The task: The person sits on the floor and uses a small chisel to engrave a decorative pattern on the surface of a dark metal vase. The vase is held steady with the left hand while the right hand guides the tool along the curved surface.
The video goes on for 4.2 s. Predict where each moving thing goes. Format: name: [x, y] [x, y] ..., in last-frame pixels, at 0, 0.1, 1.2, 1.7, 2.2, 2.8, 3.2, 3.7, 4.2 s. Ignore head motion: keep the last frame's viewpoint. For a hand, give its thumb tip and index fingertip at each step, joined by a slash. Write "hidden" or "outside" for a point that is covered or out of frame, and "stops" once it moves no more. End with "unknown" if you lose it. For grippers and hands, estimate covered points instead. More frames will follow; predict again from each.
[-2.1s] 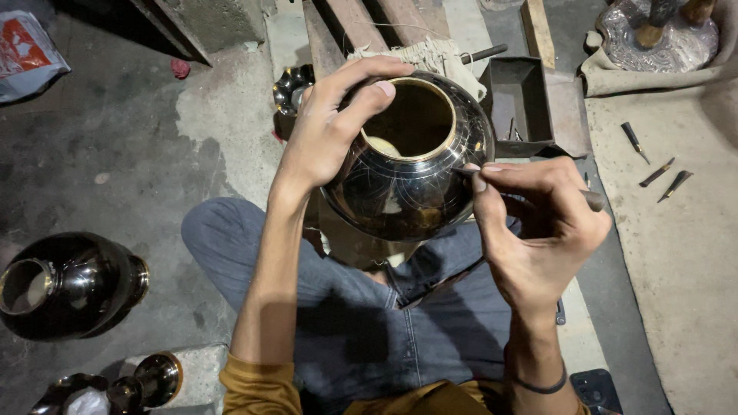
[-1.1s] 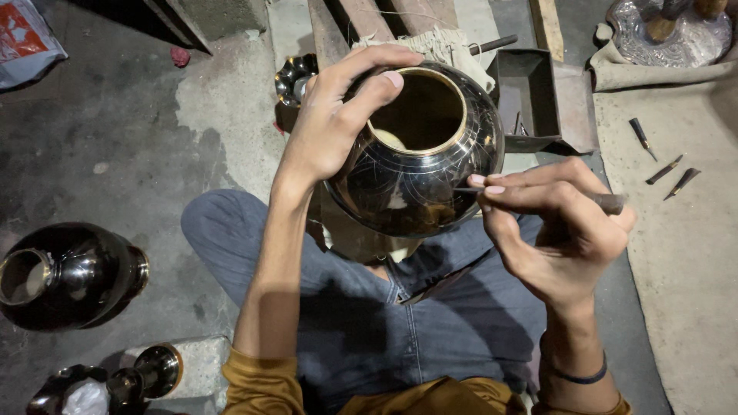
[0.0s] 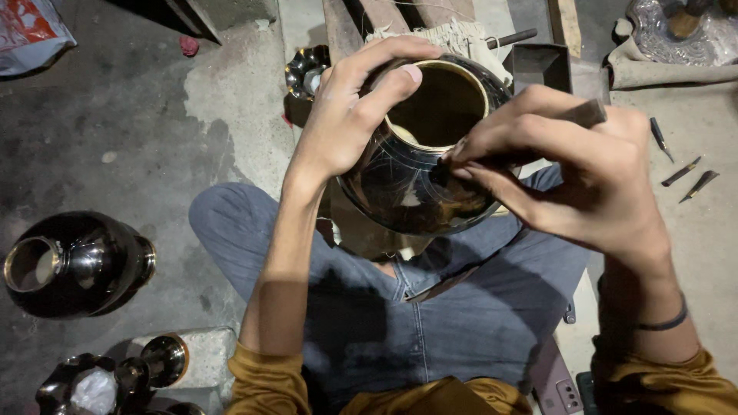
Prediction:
small engraving chisel: [522, 136] [521, 133] [527, 137] [525, 137] [536, 144] [544, 153] [548, 163] [553, 172] [554, 183]
right hand: [472, 168]/[469, 151] [478, 169]/[472, 149] [485, 173]/[488, 155] [481, 174]/[494, 155] [487, 178]/[495, 164] [488, 177]/[501, 166] [488, 181]/[500, 172] [492, 190]/[504, 178] [494, 195]/[512, 192]

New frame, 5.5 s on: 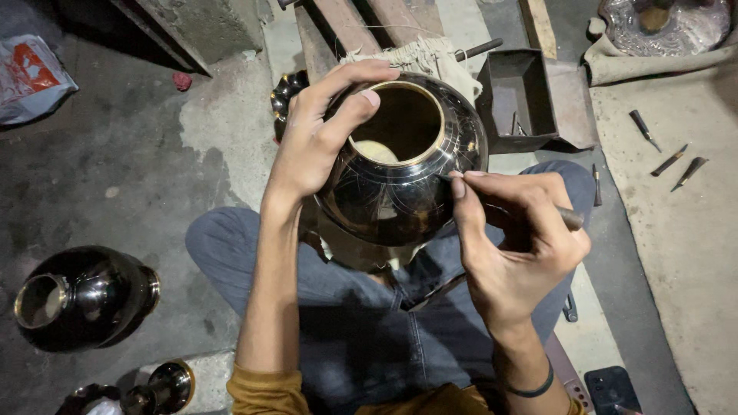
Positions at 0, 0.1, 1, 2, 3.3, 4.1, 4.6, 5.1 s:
small engraving chisel: [510, 198] [511, 198] [516, 191] [517, 189] [509, 153] [508, 150] [512, 153] [517, 159]
right hand: [459, 181]/[471, 183] [460, 181]/[471, 180] [462, 181]/[474, 182] [465, 184]/[477, 181] [464, 180]/[466, 166] [463, 176]/[463, 160] [466, 178]/[469, 160] [471, 182]/[479, 173]

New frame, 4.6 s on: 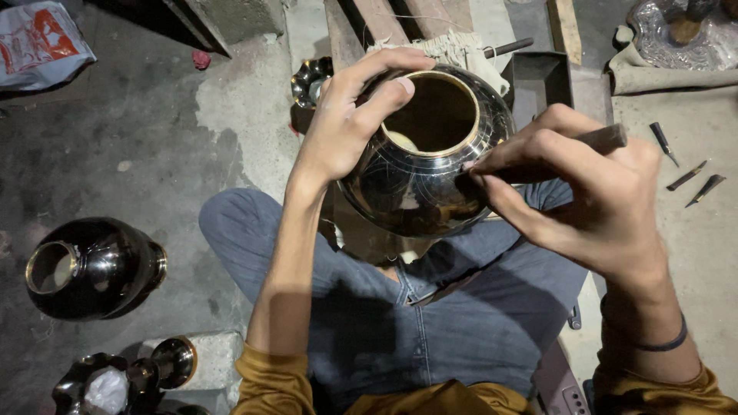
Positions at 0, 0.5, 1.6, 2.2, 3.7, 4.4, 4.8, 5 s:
small engraving chisel: [542, 156] [546, 162] [541, 147] [543, 145] [500, 132] stops
left hand: [404, 89]/[424, 66] [403, 88]/[423, 64] [382, 147]/[355, 95] [521, 238]/[522, 203] [466, 230]/[373, 149] [468, 233]/[374, 151] [461, 241]/[375, 149] [459, 242]/[377, 149]
right hand: [492, 177]/[497, 159] [496, 182]/[506, 173] [535, 137]/[541, 133] [524, 125]/[530, 120] [470, 176]/[445, 139] [487, 188]/[452, 145] [465, 189]/[454, 154] [474, 190]/[456, 149]

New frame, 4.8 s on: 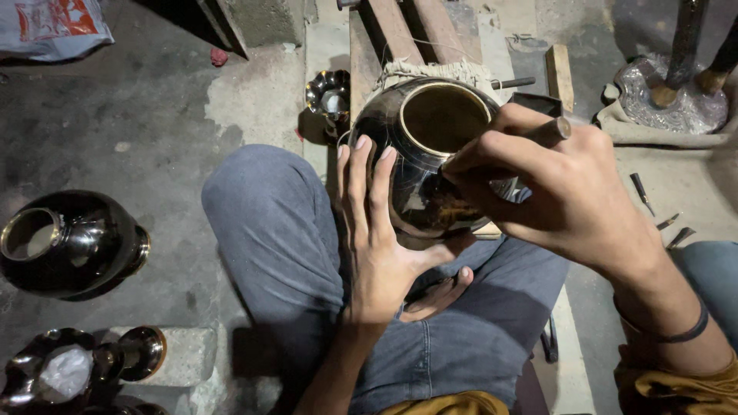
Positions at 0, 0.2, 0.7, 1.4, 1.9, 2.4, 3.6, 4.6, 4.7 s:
small engraving chisel: [505, 150] [508, 152] [515, 162] [521, 174] [532, 184] [539, 189] [559, 184] [557, 193] [556, 193]
left hand: [456, 254]/[389, 150] [454, 255]/[390, 150] [457, 255]/[385, 154] [463, 253]/[381, 157] [466, 242]/[380, 158] [458, 237]/[384, 157] [469, 237]/[385, 157] stops
right hand: [469, 199]/[464, 162] [478, 200]/[466, 157] [476, 203]/[479, 170] [482, 212]/[488, 185] [487, 218]/[484, 192] [495, 218]/[497, 197] [516, 166]/[525, 159] [513, 178]/[518, 177] [511, 180]/[516, 180]

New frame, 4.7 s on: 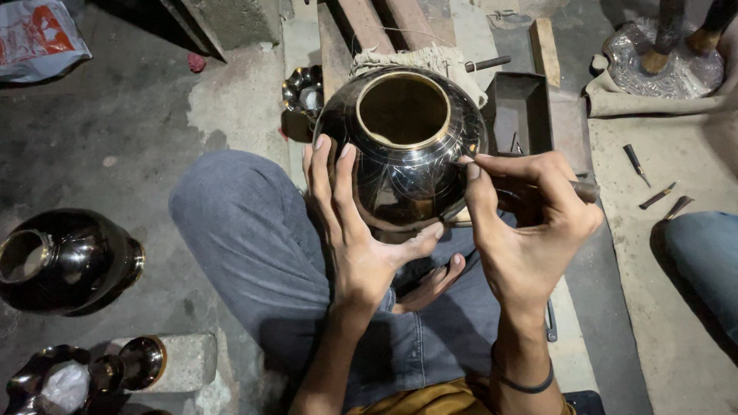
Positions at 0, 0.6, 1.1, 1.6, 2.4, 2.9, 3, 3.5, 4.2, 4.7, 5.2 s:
black metal vase with brass rim: [400, 149] [401, 148] [402, 149] [401, 148] [401, 141] [393, 140] stops
small engraving chisel: [524, 176] [521, 190] [516, 202] [512, 213] [510, 95] [505, 137] [500, 137] [472, 124] [471, 124] [475, 125] [481, 131]
left hand: [443, 227]/[345, 149] [438, 223]/[345, 149] [440, 223]/[344, 149] [440, 228]/[345, 149] [299, 155]/[335, 109] [367, 101]/[362, 66] stops
right hand: [477, 166]/[482, 166] [473, 175]/[479, 175] [469, 188]/[475, 187] [462, 199]/[474, 192] [493, 91]/[499, 81] [462, 143]/[469, 138] [457, 145]/[463, 138] [434, 158]/[424, 135] [433, 157]/[428, 135] [438, 163]/[445, 142] [445, 166]/[451, 146]

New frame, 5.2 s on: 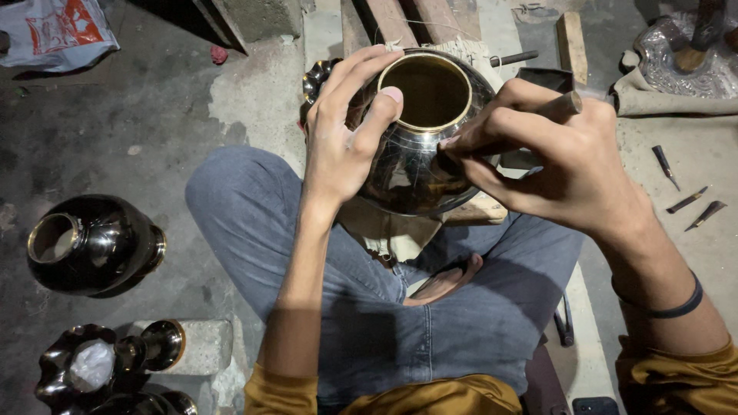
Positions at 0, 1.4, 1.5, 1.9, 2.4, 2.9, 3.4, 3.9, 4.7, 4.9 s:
small engraving chisel: [509, 127] [531, 146] [532, 147] [535, 153] [558, 140] [539, 131] [547, 128] [547, 134] [543, 153] [542, 156]
left hand: [393, 96]/[392, 59] [389, 99]/[391, 61] [390, 101]/[390, 60] [391, 102]/[391, 61] [383, 99]/[386, 62] stops
right hand: [470, 162]/[478, 141] [484, 171]/[493, 160] [482, 171]/[491, 160] [488, 178]/[497, 162] [499, 148]/[505, 139] [496, 123]/[502, 115] [493, 122]/[501, 115] [494, 129]/[502, 123] [492, 143]/[502, 144] [492, 146]/[501, 150]

